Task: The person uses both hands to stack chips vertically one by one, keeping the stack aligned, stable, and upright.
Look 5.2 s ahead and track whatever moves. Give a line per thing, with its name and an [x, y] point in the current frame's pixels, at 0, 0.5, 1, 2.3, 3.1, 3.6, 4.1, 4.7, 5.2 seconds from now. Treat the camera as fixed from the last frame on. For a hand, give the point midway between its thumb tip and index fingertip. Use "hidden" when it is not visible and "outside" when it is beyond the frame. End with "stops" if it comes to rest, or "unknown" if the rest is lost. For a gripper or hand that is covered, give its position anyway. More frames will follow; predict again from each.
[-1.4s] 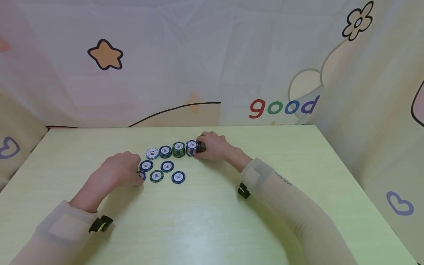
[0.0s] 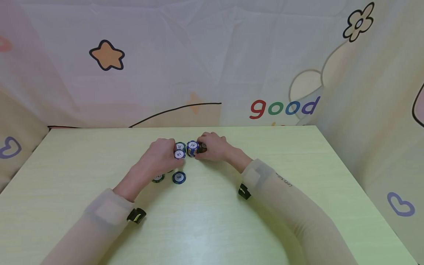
purple poker chip: [180, 155] [189, 148] [191, 146] [193, 145] [192, 144] [192, 144] [192, 144] hidden hidden
blue poker chip: [179, 177] [179, 177] [179, 177] [179, 177] [179, 177] [180, 177] [175, 177] [171, 179] [171, 179]
left hand: [182, 156] [190, 151] [193, 150] [193, 148] [183, 150] [182, 173] [178, 177] [174, 180] [172, 179]
right hand: [198, 150] [198, 150] [198, 149] [198, 149] [198, 149] [195, 149] [184, 147] [176, 149] [175, 152]

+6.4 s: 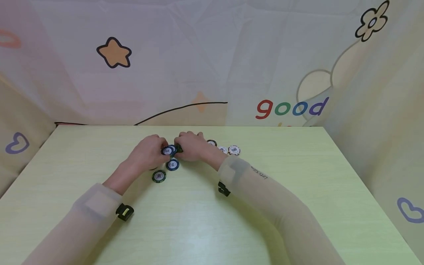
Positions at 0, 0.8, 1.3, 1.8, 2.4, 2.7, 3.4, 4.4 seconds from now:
blue poker chip: [172, 165] [172, 165] [172, 165] [172, 164] [167, 166] [167, 165] [167, 166] [169, 150]
left hand: [171, 152] [171, 151] [173, 150] [171, 160] [170, 162] [170, 166] [170, 167] [173, 150]

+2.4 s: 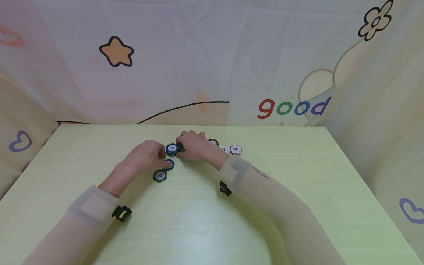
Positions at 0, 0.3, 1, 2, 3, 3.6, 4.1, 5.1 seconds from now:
blue poker chip: [168, 165] [169, 165] [169, 165] [171, 149] stops
left hand: [171, 161] [172, 165] [172, 166] [174, 150] [175, 150] [168, 153] [158, 163] [159, 163]

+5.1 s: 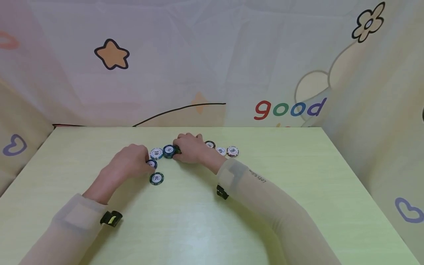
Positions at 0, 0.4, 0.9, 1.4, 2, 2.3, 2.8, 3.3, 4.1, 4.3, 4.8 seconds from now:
blue poker chip: [152, 164] [159, 158] [167, 152] [168, 150] stops
green poker chip: [156, 179] [156, 179] [156, 179] [156, 179] [156, 179] [156, 179] [156, 179] [157, 179] [160, 177] [160, 177] [172, 163]
left hand: [156, 165] [163, 160] [169, 154] [171, 150] [171, 152] [171, 152] [168, 157] [162, 176] [163, 179] [162, 178] [173, 165]
right hand: [177, 151] [177, 152] [178, 152] [178, 152] [178, 152] [178, 152] [179, 151] [187, 151] stops

